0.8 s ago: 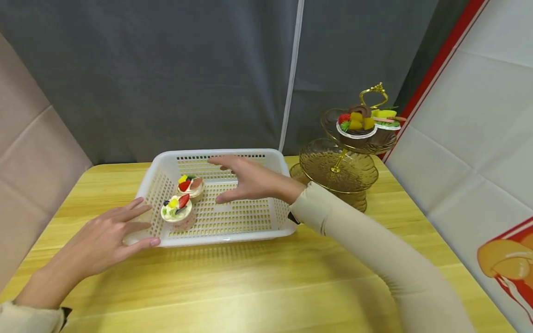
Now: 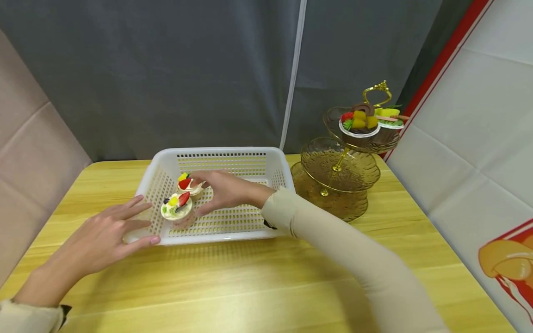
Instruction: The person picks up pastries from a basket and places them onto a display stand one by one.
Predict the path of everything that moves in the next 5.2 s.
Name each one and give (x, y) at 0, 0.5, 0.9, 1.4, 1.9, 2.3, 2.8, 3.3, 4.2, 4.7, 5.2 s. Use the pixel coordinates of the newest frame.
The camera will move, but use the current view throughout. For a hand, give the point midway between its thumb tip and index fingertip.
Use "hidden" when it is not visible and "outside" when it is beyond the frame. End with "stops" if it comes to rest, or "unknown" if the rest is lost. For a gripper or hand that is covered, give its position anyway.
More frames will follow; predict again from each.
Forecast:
pink cupcake with white cream and strawberry slice: (177, 210) (177, 210) (177, 208) (175, 209) (176, 209) (178, 205) (180, 193) (194, 186) (232, 171) (257, 170) (288, 168)
right hand: (189, 199) (180, 206) (177, 208) (172, 211) (174, 215) (177, 210) (179, 194) (191, 186) (228, 170) (255, 167) (286, 165)

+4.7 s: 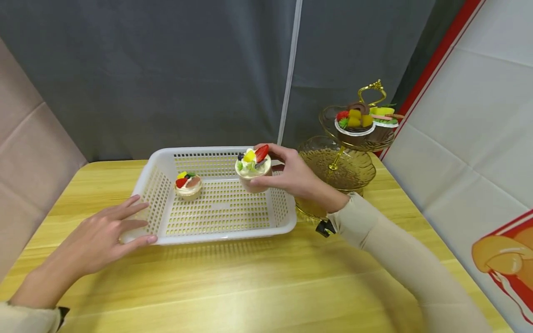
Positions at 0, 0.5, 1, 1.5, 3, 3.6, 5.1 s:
pink cupcake with white cream and strawberry slice: (254, 169) (284, 167) (308, 164) (321, 164) (346, 165) (353, 166) (356, 167)
right hand: (251, 166) (282, 164) (308, 160) (321, 160) (347, 162) (355, 165) (366, 165)

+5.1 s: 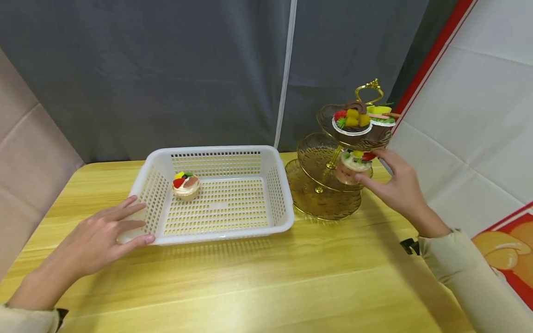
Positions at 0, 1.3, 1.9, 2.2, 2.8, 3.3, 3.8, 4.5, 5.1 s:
right hand: (363, 164) (279, 179) (250, 161) (239, 159) (213, 163) (201, 169) (191, 175) (182, 181) (181, 182)

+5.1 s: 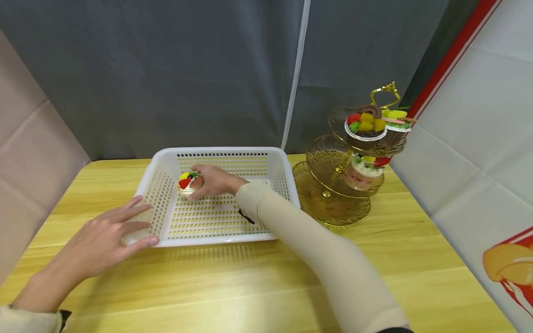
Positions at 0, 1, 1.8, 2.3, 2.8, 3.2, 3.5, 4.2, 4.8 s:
small cream tart with mixed fruit: (191, 184) (190, 184) (186, 178) (182, 174) (193, 161) (217, 161) (239, 160) (289, 159) (322, 162)
right hand: (187, 183) (187, 187) (185, 180) (177, 175) (189, 162) (214, 161) (236, 159) (287, 156) (320, 160)

